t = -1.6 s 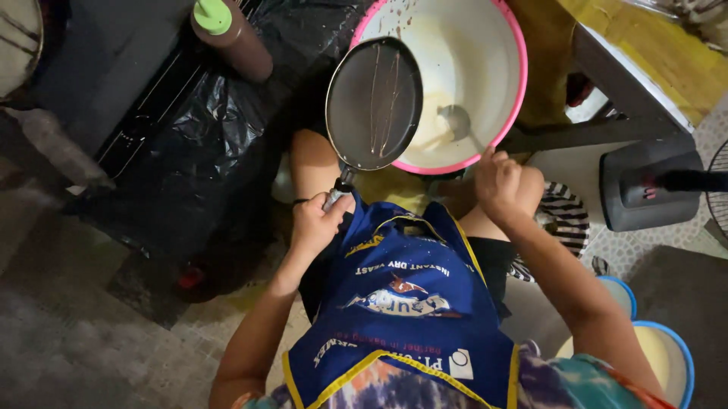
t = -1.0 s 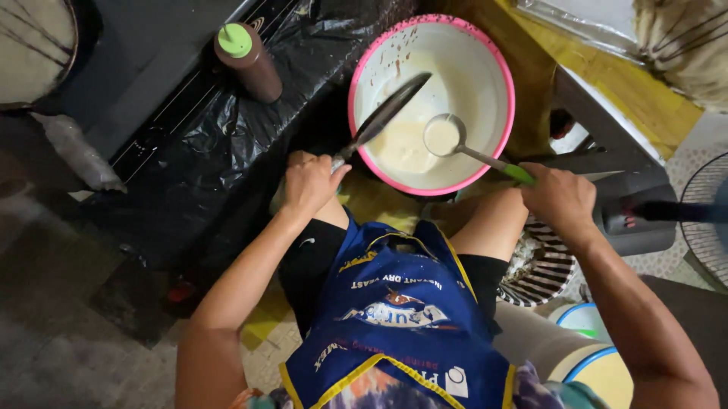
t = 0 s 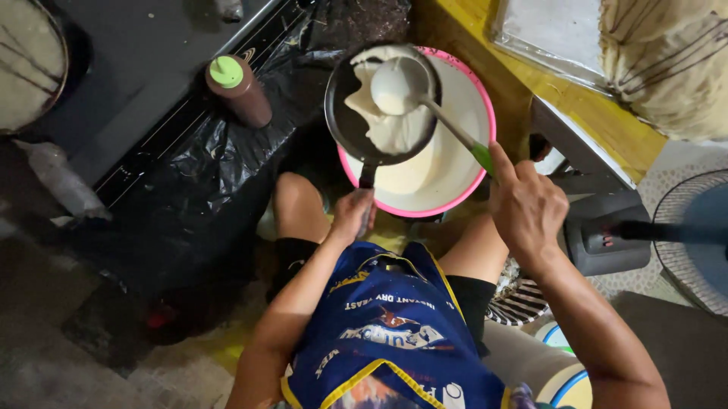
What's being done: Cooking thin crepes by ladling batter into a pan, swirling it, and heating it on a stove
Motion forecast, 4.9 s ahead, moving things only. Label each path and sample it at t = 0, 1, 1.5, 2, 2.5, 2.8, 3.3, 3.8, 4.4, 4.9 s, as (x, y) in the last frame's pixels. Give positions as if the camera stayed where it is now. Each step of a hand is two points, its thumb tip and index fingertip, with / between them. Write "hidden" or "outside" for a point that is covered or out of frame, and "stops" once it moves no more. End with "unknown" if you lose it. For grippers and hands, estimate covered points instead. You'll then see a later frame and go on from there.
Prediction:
black frying pan with wrapped handle: (382, 103) (433, 146) (426, 150) (408, 133) (387, 84) outside outside outside stops
black frying pan with wrapped handle: (229, 9) (229, 9) (229, 9) (229, 9) outside outside (632, 5) (670, 2) outside (22, 153)
metal ladle with green handle: (439, 114) (479, 145) (430, 196) (423, 194) (430, 196) stops
left hand: (369, 193)/(373, 201) (382, 209)/(374, 221) (345, 193)/(342, 193) (351, 194)/(342, 198) (364, 168)/(361, 182) outside outside (411, 137)/(362, 84) (470, 135)/(447, 93) (198, 250)/(192, 252)
right hand: (498, 180)/(495, 145) (516, 208)/(529, 182) (465, 214)/(461, 206) (435, 205)/(444, 186) outside outside (610, 122)/(591, 112) (658, 94)/(691, 67) (485, 106)/(450, 121) (231, 111)/(249, 52)

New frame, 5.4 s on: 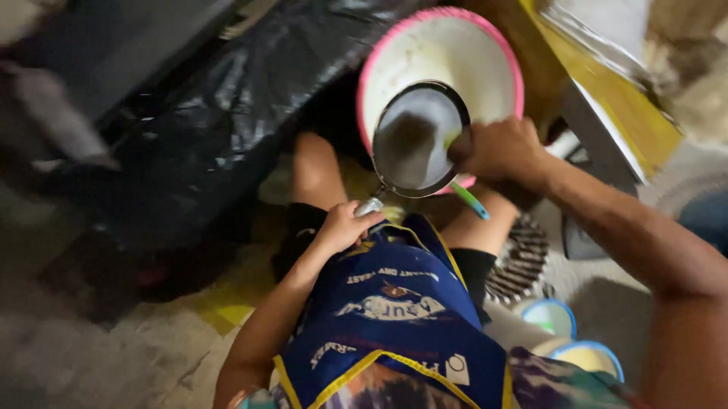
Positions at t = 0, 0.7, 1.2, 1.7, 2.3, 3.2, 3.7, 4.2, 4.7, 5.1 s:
black frying pan with wrapped handle: (421, 139) (421, 118) (151, 96) (396, 117) (412, 108) (405, 82) (429, 51) (459, 131) (437, 113) (453, 135)
metal ladle with green handle: (460, 191) (460, 191) (460, 191) (468, 160) (472, 160) (491, 103) (481, 117) (491, 132) (505, 141) (449, 176)
brown squeeze bottle with green cap: (489, 161) (513, 148) (285, 27) stops
left hand: (381, 217)/(374, 218) (375, 209)/(372, 214) (257, 244)/(256, 245) (360, 205)/(347, 213) (354, 171)/(331, 170) (360, 143)/(358, 162) (406, 151)/(404, 161) (416, 176)/(402, 187) (390, 177)/(374, 178) (371, 174)/(370, 162)
right hand: (461, 175)/(477, 147) (486, 133)/(516, 111) (300, 84)/(329, 21) (486, 191)/(488, 191) (508, 196)/(517, 186) (534, 166)/(550, 144) (525, 190)/(542, 164) (529, 192)/(540, 177) (541, 204)/(553, 191) (482, 204)/(482, 197)

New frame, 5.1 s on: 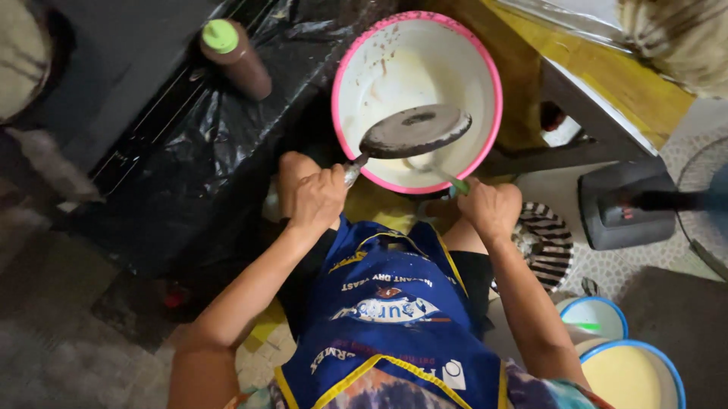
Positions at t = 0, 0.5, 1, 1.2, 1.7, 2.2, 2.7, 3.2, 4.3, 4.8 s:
black frying pan with wrapped handle: (415, 131) (404, 123) (394, 99) (286, 19) outside hidden hidden hidden (16, 71) (16, 71)
black frying pan with wrapped handle: (20, 57) (20, 57) (8, 62) outside outside outside outside outside (360, 133) (428, 152)
brown squeeze bottle with green cap: (237, 59) (237, 59) (237, 59) (237, 59) (237, 59) (237, 59) (237, 59) (237, 59) (440, 160) (499, 185)
left hand: (341, 179)/(337, 168) (350, 179)/(344, 180) (357, 180)/(357, 184) (274, 161)/(280, 168) (56, 146)/(78, 148) (128, 124)/(119, 132) (161, 183)/(132, 188) (434, 133)/(419, 88) (340, 225)/(337, 235) (393, 233)/(383, 247)
right hand: (469, 195)/(470, 188) (424, 187)/(438, 183) (41, 151)/(51, 172) outside/(1, 137) (431, 85)/(387, 83) (667, 101)/(702, 79) (684, 70)/(723, 30) (567, 46)/(551, 63) (417, 176)/(426, 128) (471, 181)/(496, 159)

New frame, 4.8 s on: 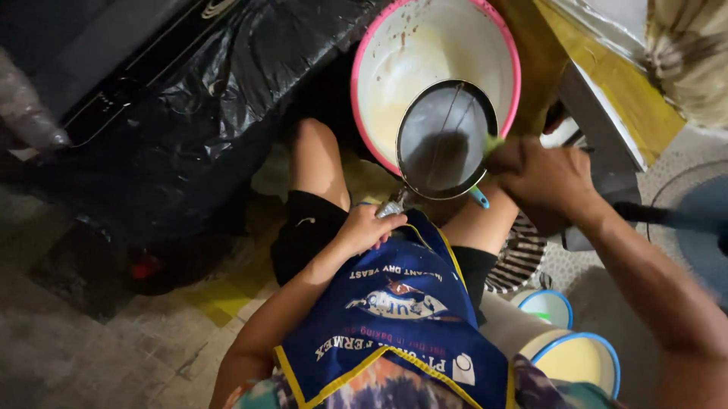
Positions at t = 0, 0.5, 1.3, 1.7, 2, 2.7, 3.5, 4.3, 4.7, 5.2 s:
black frying pan with wrapped handle: (447, 140) (143, 35) (382, 97) (390, 114) (415, 93) (412, 63) (467, 71) (481, 111) (445, 104) (456, 111)
metal ladle with green handle: (475, 194) (475, 194) (471, 148) (448, 165) (475, 149) (507, 100) (495, 115) (512, 121) (515, 114) (447, 163)
brown squeeze bottle with green cap: (527, 184) (365, 28) (252, 19) stops
left hand: (405, 219)/(391, 232) (277, 210)/(267, 212) (348, 204)/(342, 207) (343, 194)/(329, 209) (341, 161)/(316, 165) (366, 120)/(357, 144) (419, 133)/(413, 155) (411, 179)/(401, 191) (388, 167)/(372, 175) (373, 158)/(362, 156)
right hand: (496, 176)/(521, 157) (342, 68)/(358, 21) (487, 176)/(489, 177) (470, 179)/(468, 174) (504, 181)/(504, 166) (538, 159)/(543, 125) (525, 181)/(533, 151) (536, 184)/(550, 160) (531, 172)/(546, 152) (474, 185)/(472, 180)

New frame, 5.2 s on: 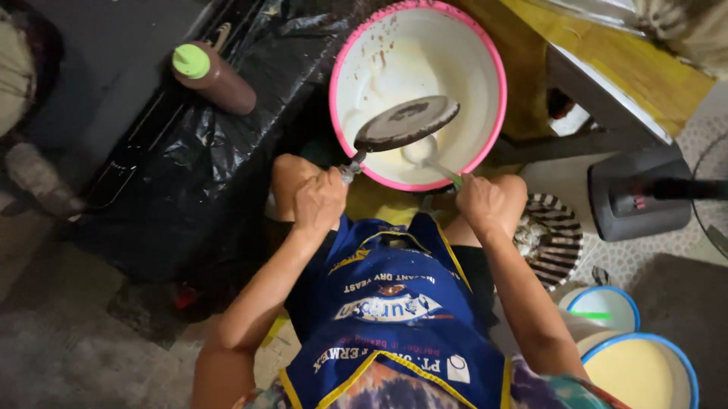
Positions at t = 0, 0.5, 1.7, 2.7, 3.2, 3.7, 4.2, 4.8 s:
black frying pan with wrapped handle: (407, 123) (392, 96) outside outside stops
left hand: (346, 178)/(334, 178) (349, 171)/(337, 176) outside (395, 126)/(395, 128) (442, 129)/(438, 132) (602, 10)/(589, 17) outside outside
right hand: (467, 186)/(465, 182) (411, 126)/(413, 115) (620, 86)/(608, 84) outside outside outside outside outside

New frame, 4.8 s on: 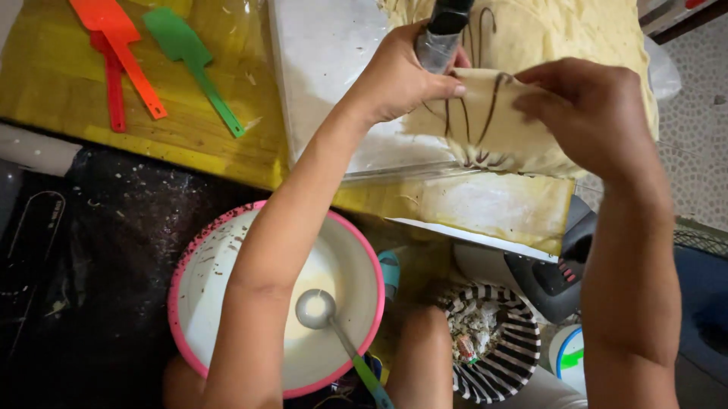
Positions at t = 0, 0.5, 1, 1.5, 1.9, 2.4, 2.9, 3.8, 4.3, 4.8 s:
black frying pan with wrapped handle: (448, 20) (457, 5) (10, 265) outside outside outside outside outside outside (197, 385)
metal ladle with green handle: (342, 340) (342, 340) (342, 340) (342, 340) (342, 340) (342, 340) (342, 340) (352, 321) (318, 372) outside
brown squeeze bottle with green cap: outside outside outside (12, 395) outside outside outside outside stops
thin crepe with chocolate stripes: (491, 114) (485, 96) stops
left hand: (460, 90)/(448, 64) (477, 19)/outside outside/(123, 402) outside outside outside outside outside outside outside
right hand: (526, 99)/(527, 80) (536, 62)/(559, 20) (383, 243)/(387, 209) outside outside outside outside (379, 349)/(382, 339) (358, 395)/(357, 375) outside

